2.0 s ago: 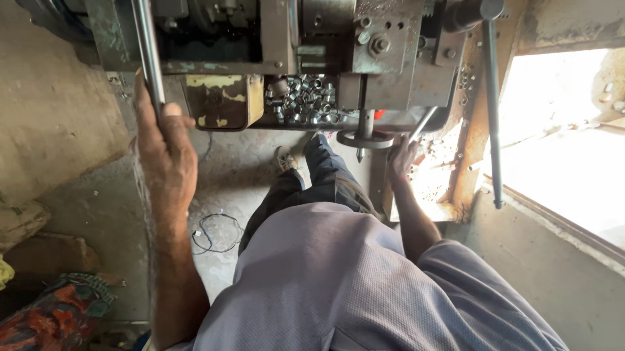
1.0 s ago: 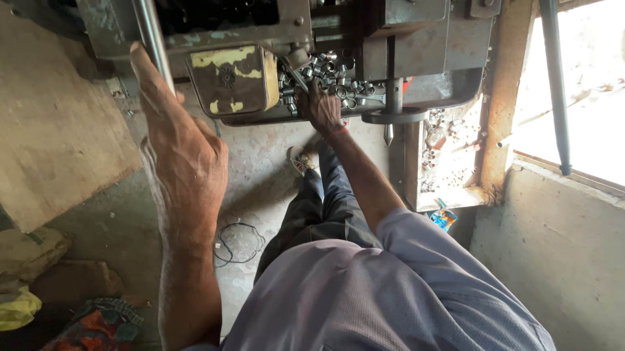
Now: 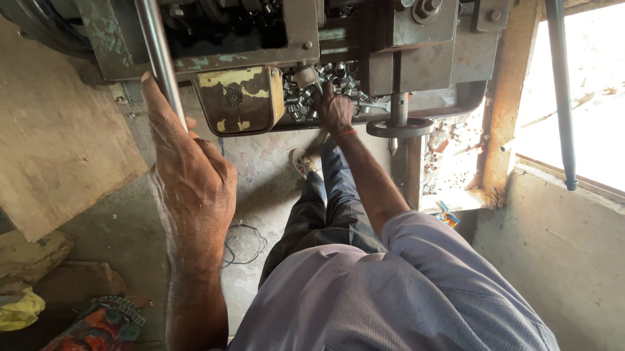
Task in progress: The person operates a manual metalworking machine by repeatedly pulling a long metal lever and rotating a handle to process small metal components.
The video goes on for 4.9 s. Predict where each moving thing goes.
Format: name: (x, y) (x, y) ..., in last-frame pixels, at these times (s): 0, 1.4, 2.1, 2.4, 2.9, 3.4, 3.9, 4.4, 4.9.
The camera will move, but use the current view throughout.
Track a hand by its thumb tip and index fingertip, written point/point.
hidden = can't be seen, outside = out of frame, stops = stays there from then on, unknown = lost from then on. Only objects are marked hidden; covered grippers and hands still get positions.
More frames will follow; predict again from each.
long steel lever: (156, 49) (158, 43) outside (139, 18) (150, 30) (174, 29) (176, 24) (166, 12) (174, 23)
short metal tube: (318, 89) (351, 122) (455, 99) (458, 94) (463, 90) stops
left hand: (198, 134)/(145, 88) (199, 135)/(148, 94) (221, 123)/(154, 72) (222, 178)/(184, 162) (237, 171)/(227, 156) (280, 169)/(267, 155) (280, 165)/(266, 148) stops
right hand: (307, 82)/(320, 80) (352, 142)/(361, 142) (449, 102)/(455, 110) (455, 87)/(462, 89) (507, 89)/(514, 78) outside/(470, 17) (531, 3)/outside outside outside

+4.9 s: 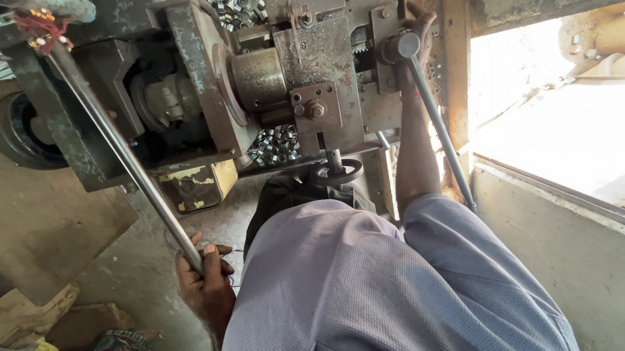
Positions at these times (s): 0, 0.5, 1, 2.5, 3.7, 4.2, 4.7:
long steel lever: (127, 156) (128, 157) (150, 142) (120, 167) (139, 185) stops
grey feed handle with round hub: (439, 127) (439, 127) (427, 62) outside (419, 0) outside outside
left hand: (211, 247)/(202, 236) (210, 246)/(202, 234) (216, 228)/(212, 224) (180, 250)/(166, 228) unknown
right hand: (435, 8)/outside (430, 2)/outside (402, 4)/outside (390, 21)/(399, 9) (382, 15)/(380, 6) (385, 8)/(389, 7) (391, 19)/(401, 21)

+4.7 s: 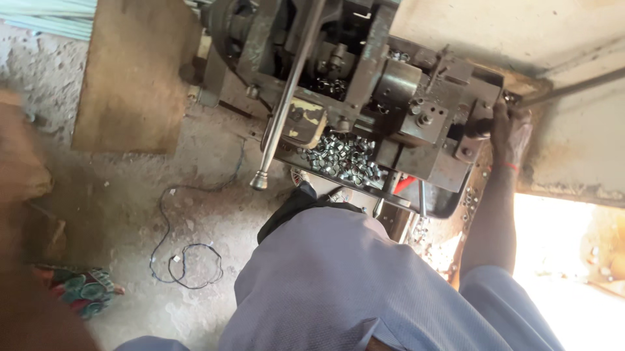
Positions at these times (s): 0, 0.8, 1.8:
long steel lever: (293, 78) (293, 78) (261, 35)
grey feed handle with round hub: (566, 91) (516, 113) (493, 95)
right hand: (500, 100)/(502, 109) (503, 95)/(499, 109) (489, 87)/(487, 103)

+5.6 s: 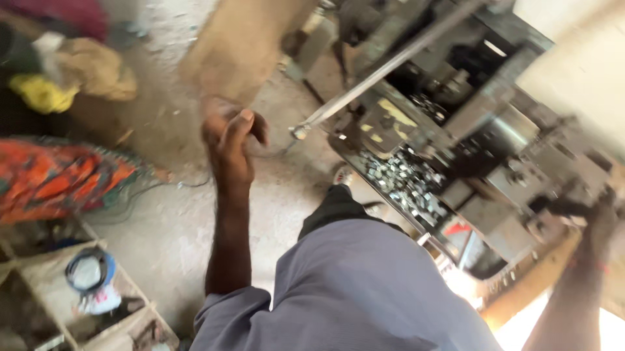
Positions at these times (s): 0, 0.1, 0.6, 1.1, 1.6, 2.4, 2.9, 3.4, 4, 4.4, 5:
long steel lever: (386, 68) (386, 68) (383, 67) (379, 52) (374, 37) (378, 21) (384, 25) (428, 68) stops
grey feed handle with round hub: hidden (618, 207) (565, 253) (551, 266) (541, 258) (530, 261) (526, 256) (523, 246) (593, 268) outside outside
left hand: (249, 115)/(239, 112) (282, 123)/(226, 90) (326, 108)/(314, 102) (323, 114)/(309, 110) (320, 120)/(312, 97) (317, 115)/(312, 74) (318, 92)/(328, 61) (359, 82)/(357, 55) outside unknown

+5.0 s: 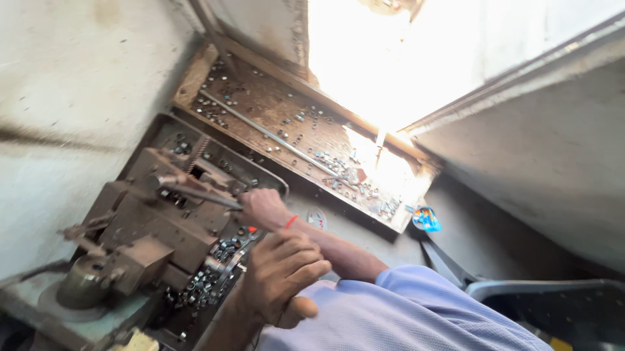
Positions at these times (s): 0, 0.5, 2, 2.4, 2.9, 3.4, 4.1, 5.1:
grey feed handle with round hub: (210, 197) (213, 197) (193, 196) (202, 200) (222, 203) (198, 214) stops
left hand: (309, 314)/(318, 266) outside outside outside outside outside outside outside
right hand: (213, 212)/(238, 207) (248, 202)/(262, 188) (228, 199)/(252, 194) (234, 190)/(243, 188) (289, 182)/(273, 196) (235, 241)/(233, 232) (156, 213)/(166, 196) unknown

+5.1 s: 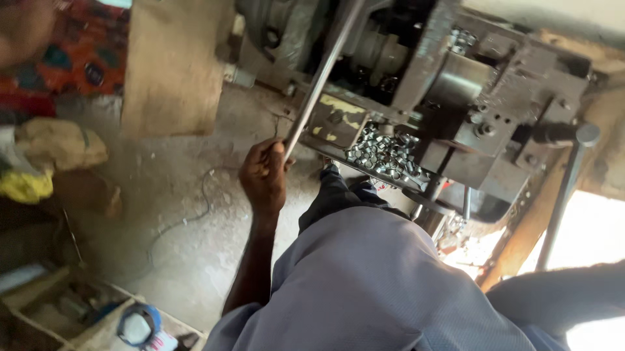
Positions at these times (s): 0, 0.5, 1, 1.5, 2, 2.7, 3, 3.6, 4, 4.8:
long steel lever: (327, 63) (325, 71) (327, 66) (327, 66) (306, 76) (289, 61) (288, 64) (286, 64) (288, 61) (278, 52)
left hand: (277, 146)/(279, 141) (279, 145)/(282, 139) (277, 146)/(279, 140) (278, 150)/(279, 144) (239, 154)/(251, 151) (207, 144)/(216, 140) (213, 143)/(219, 139) (215, 145)/(217, 142) (225, 143)/(215, 132) (216, 136)/(205, 122)

